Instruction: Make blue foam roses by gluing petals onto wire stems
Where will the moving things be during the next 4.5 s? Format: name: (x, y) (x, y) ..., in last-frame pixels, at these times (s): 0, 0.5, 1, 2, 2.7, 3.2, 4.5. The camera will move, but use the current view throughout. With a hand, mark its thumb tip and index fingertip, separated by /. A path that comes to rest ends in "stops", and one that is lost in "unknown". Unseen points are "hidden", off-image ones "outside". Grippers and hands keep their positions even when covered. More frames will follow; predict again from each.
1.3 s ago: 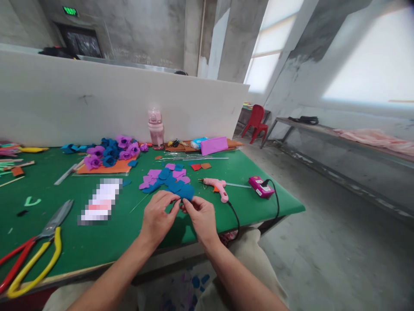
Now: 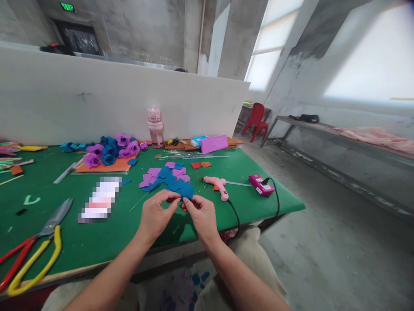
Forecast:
blue foam petal: (186, 190) (185, 191) (185, 191) (184, 192) (185, 191) (183, 206) (184, 207)

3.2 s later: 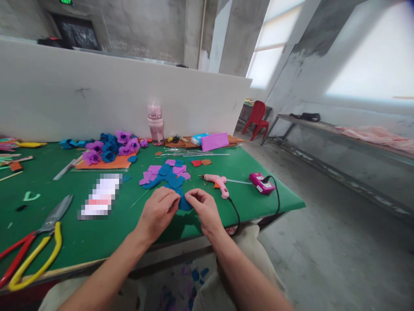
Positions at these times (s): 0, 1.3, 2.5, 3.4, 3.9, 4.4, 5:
blue foam petal: (184, 203) (184, 204) (185, 206) (189, 199) (186, 201) (185, 206) (194, 195)
left hand: (178, 200)/(181, 201) (179, 196)/(180, 198) (179, 200)/(182, 203) (180, 198)/(180, 200) (179, 201)/(180, 203) (179, 200)/(179, 203) (182, 241)/(177, 245)
right hand: (185, 195)/(185, 198) (187, 195)/(185, 200) (185, 197)/(181, 199) (184, 199)/(181, 194) (183, 198)/(181, 201) (184, 196)/(181, 200) (197, 186)/(194, 191)

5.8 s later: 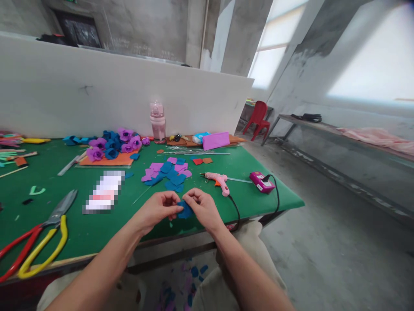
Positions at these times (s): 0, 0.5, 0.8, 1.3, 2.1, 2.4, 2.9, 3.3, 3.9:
blue foam petal: (184, 210) (180, 199) (179, 205) (179, 201) (195, 185) (183, 194) (177, 203) (178, 199) (186, 192)
left hand: (185, 205)/(180, 203) (177, 191)/(178, 193) (179, 199)/(175, 199) (176, 196)/(174, 193) (171, 225)/(178, 228) (175, 201)/(178, 182) (176, 200)/(171, 201) (173, 192)/(173, 191) (175, 194)/(177, 196)
right hand: (185, 196)/(185, 201) (180, 204)/(184, 207) (183, 207)/(185, 210) (182, 200)/(183, 201) (200, 188)/(201, 190) (190, 194)/(192, 199) (185, 193)/(180, 199) (182, 199)/(185, 203) (190, 192)/(194, 197)

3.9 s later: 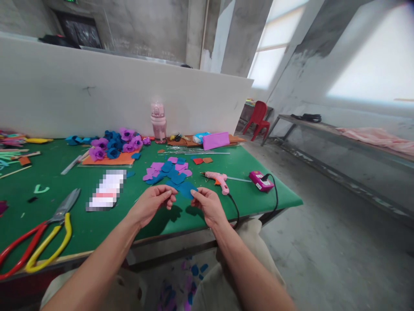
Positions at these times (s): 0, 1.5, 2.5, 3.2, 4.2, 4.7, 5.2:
blue foam petal: (186, 190) (179, 203) stops
pink hot glue gun: (219, 179) (218, 178) (201, 189) (196, 194) stops
right hand: (191, 191)/(194, 195) (220, 184)/(225, 186) (204, 200)/(206, 202) (200, 203)/(208, 208) (199, 203)/(205, 208) (200, 202)/(200, 204) (199, 202)/(201, 204)

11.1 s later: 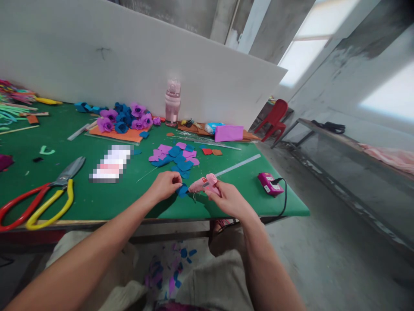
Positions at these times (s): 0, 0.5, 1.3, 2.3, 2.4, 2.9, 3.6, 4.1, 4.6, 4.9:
blue foam petal: (182, 190) (184, 189) (166, 166) (133, 155) (141, 158) (171, 162) (165, 176) (172, 181) (203, 159) (199, 161)
pink hot glue gun: (206, 183) (212, 181) (223, 174) stops
blue foam rose on wire stem: (166, 160) (166, 160) hidden (172, 152) (172, 150) (193, 157) (169, 194) (173, 188) (203, 159) (199, 162)
left hand: (180, 185)/(181, 187) (180, 185)/(181, 187) (160, 165)/(157, 163) (128, 149)/(126, 148) (138, 151)/(137, 151) (167, 159)/(164, 160) (167, 172)/(166, 173) (170, 175)/(173, 179) (180, 174)/(180, 176) (190, 176)/(193, 175)
right hand: (207, 192)/(206, 191) (212, 188)/(212, 192) (224, 170)/(230, 174) (172, 162)/(171, 165) (176, 159)/(178, 162) (195, 164)/(190, 172) (175, 188)/(172, 176) (178, 181)/(176, 178) (200, 164)/(200, 167) (196, 165)/(195, 169)

